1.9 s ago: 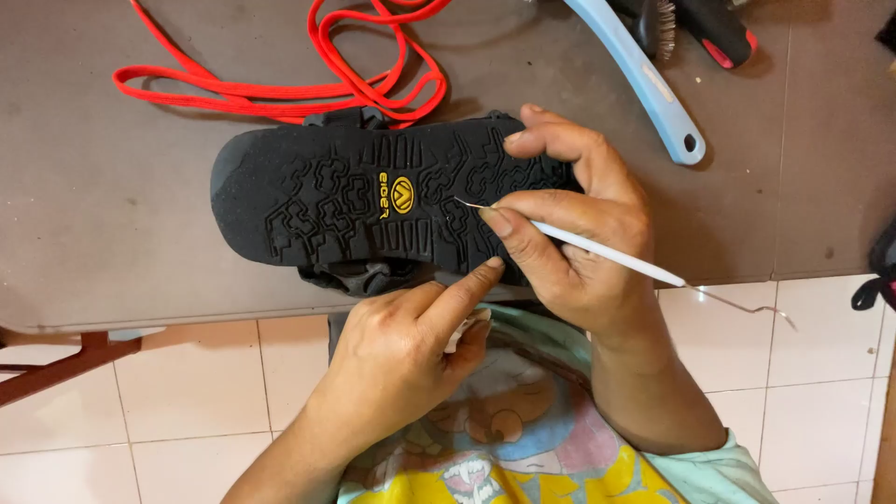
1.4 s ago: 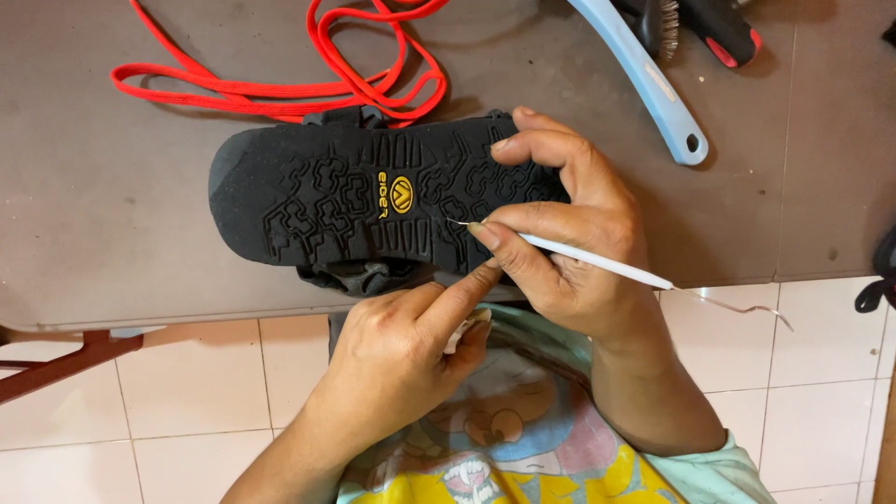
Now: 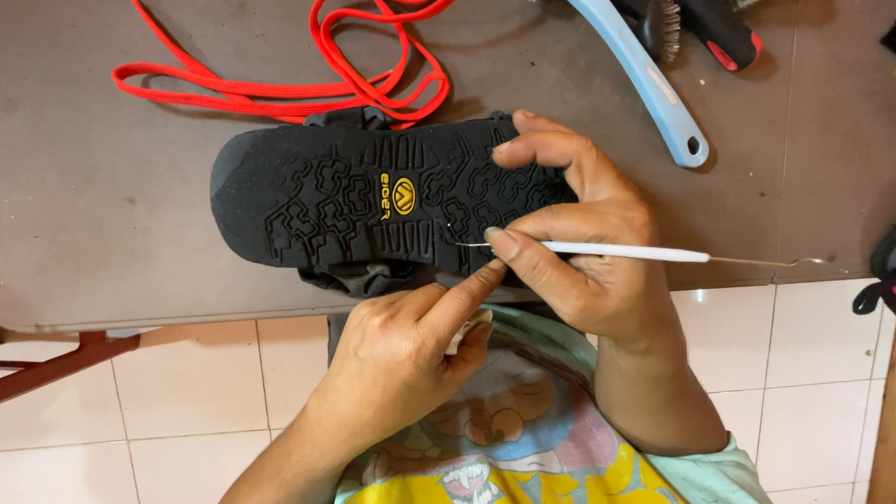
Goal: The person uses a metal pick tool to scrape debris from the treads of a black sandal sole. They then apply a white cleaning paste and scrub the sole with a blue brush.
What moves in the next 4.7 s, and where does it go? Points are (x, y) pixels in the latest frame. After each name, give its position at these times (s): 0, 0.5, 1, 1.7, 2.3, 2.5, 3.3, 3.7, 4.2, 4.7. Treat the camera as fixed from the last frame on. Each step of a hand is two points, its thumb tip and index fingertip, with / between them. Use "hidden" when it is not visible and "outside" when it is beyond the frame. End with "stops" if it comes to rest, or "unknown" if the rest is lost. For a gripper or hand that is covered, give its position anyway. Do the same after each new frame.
white-handled metal pick tool: (624, 251) (607, 254) (603, 252) (602, 272) (601, 270) (599, 260) (632, 256) (582, 392) (491, 395) (667, 279)
crumpled white tissue: (469, 325) (470, 325) (469, 326) (472, 327) (472, 326) (472, 327) (472, 333) (338, 355) (298, 405) (217, 274)
left hand: (473, 320)/(498, 262) (475, 321)/(496, 266) (474, 322)/(500, 262) (476, 323)/(497, 266) (475, 322)/(499, 267) (474, 321)/(497, 265) (487, 329)/(497, 281) (316, 350)/(317, 325) (315, 408)/(302, 385) (201, 277)/(197, 257)
right hand: (498, 232)/(499, 254) (488, 240)/(491, 254) (489, 223)/(488, 241) (495, 248)/(486, 243) (493, 245)/(487, 245) (490, 239)/(486, 243) (515, 225)/(505, 226) (451, 396)/(431, 365) (365, 421)/(361, 416) (533, 239)/(524, 236)

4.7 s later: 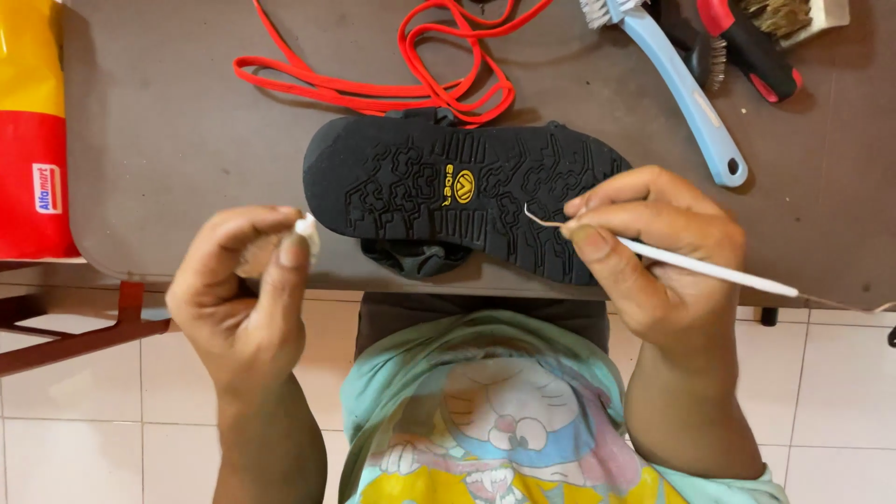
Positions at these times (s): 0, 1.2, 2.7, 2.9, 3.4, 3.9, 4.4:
white-handled metal pick tool: (703, 267) (611, 174) (570, 181) (563, 176) (574, 179) (573, 177) (604, 169)
crumpled white tissue: (304, 235) (307, 144) stops
left hand: (292, 235)/(289, 220) (307, 143)/(312, 134) stops
right hand: (583, 226)/(572, 226) (504, 143)/(513, 150) (459, 154)/(467, 164) (456, 150)/(466, 162) (469, 147)/(474, 174) (473, 145)/(482, 178) (486, 140)/(488, 166)

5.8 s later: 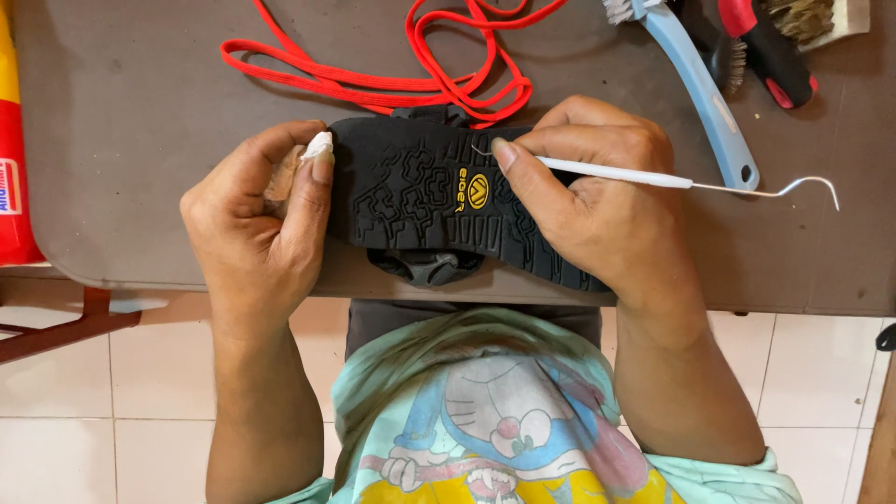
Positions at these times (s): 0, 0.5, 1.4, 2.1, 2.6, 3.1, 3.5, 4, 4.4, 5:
white-handled metal pick tool: (613, 174) (619, 183) (605, 181) (651, 197) (662, 287) (654, 272) (623, 251) (632, 281) (634, 264) (616, 271)
right hand: (500, 141)/(503, 160) (502, 156)/(512, 185) (493, 152)/(502, 172) (522, 164)/(523, 177) (552, 239)/(554, 237) (554, 218)/(554, 216) (534, 193)/(536, 190) (534, 225)/(539, 227) (542, 204)/(540, 203) (533, 205)/(535, 205)

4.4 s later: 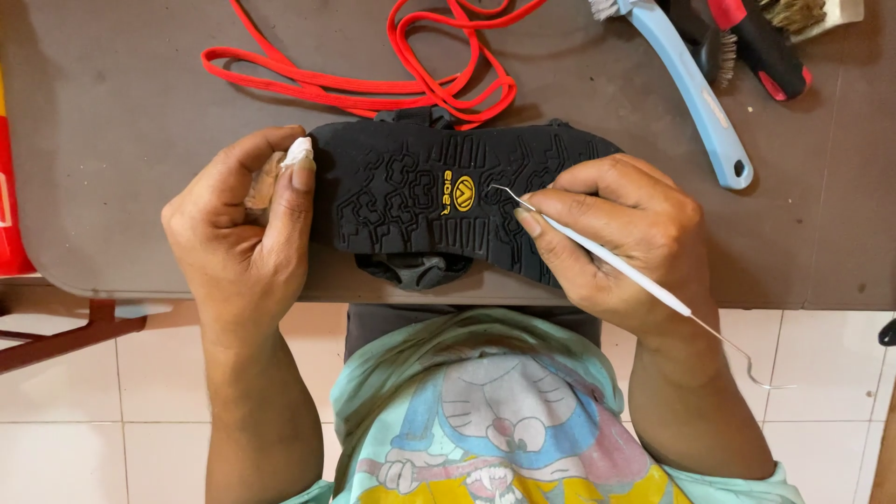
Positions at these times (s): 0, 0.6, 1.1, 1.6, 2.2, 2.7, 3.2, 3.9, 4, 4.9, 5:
white-handled metal pick tool: (620, 265) (602, 272) (634, 258) (619, 262) (628, 262) (627, 258) (629, 260) (635, 260) (636, 250) (627, 256) (622, 256)
right hand: (526, 205)/(524, 204) (518, 207)/(519, 207) (540, 197)/(538, 197) (527, 196)/(531, 190) (540, 195)/(541, 195) (541, 194)/(543, 188) (545, 194)/(547, 192) (555, 193)/(553, 192) (560, 181)/(559, 186) (557, 184)/(555, 185) (551, 186)/(549, 184)

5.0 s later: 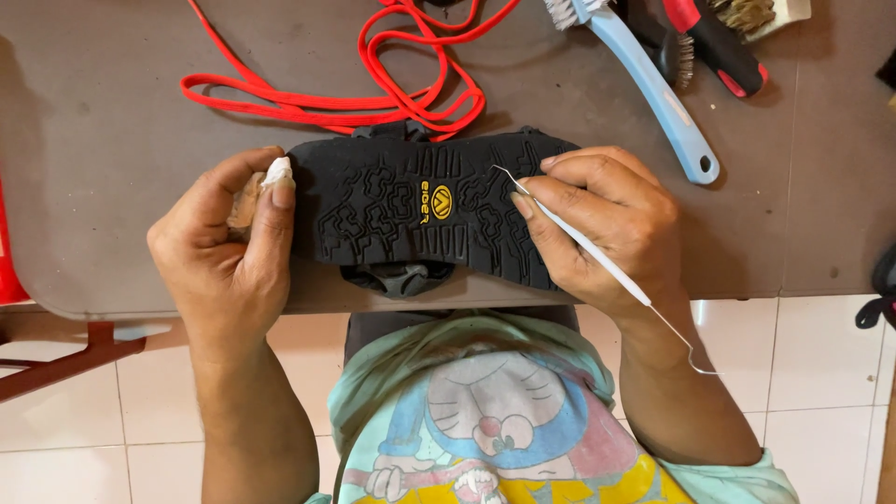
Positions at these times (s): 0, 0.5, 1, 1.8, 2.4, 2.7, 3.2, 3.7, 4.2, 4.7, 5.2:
white-handled metal pick tool: (594, 252) (603, 251) (637, 235) (650, 257) (756, 288) (664, 398) (666, 374) (719, 252) (735, 254) (729, 248) (720, 244)
crumpled white tissue: (277, 171) (276, 171) (275, 172) (272, 175) (210, 170) (499, 352) (483, 348) (542, 315) stops
left hand: (277, 180)/(275, 159) (279, 177)/(275, 159) (280, 175)/(273, 160) (276, 175)/(262, 157) (207, 173)/(198, 159) (512, 392)/(501, 329) (499, 347)/(488, 342) (567, 315)/(564, 269) (556, 301)/(559, 275) (556, 298)/(562, 277) (555, 293)/(561, 275)
right hand: (522, 188)/(520, 186) (523, 192)/(523, 185) (562, 176)/(563, 175) (583, 187)/(581, 200) (652, 229)/(636, 227) (567, 372)/(547, 360) (607, 386)/(567, 348) (659, 215)/(646, 204) (667, 214)/(658, 206) (668, 208)/(660, 199) (659, 208)/(653, 194)

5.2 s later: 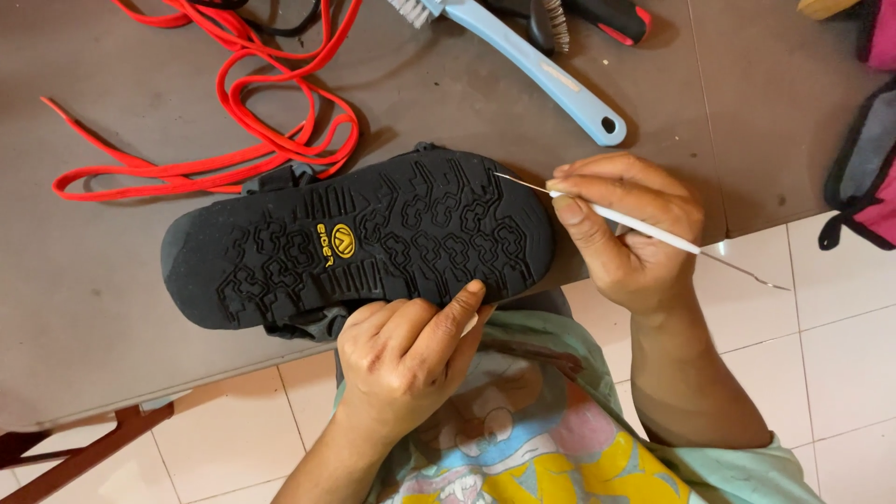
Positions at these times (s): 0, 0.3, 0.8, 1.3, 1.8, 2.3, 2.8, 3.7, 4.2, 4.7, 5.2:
white-handled metal pick tool: (630, 224) (632, 224) (640, 257) (660, 278) (658, 263) (667, 309) (658, 321) (667, 307) (653, 308) (649, 312) (658, 315)
right hand: (561, 198)/(556, 184) (566, 191)/(560, 180) (574, 214)/(567, 214) (587, 242)/(584, 235) (580, 234)/(577, 228) (588, 267)/(583, 258) (579, 284)/(574, 277) (584, 273)/(579, 260) (577, 272)/(569, 261) (571, 275)/(566, 265) (576, 275)/(571, 268)

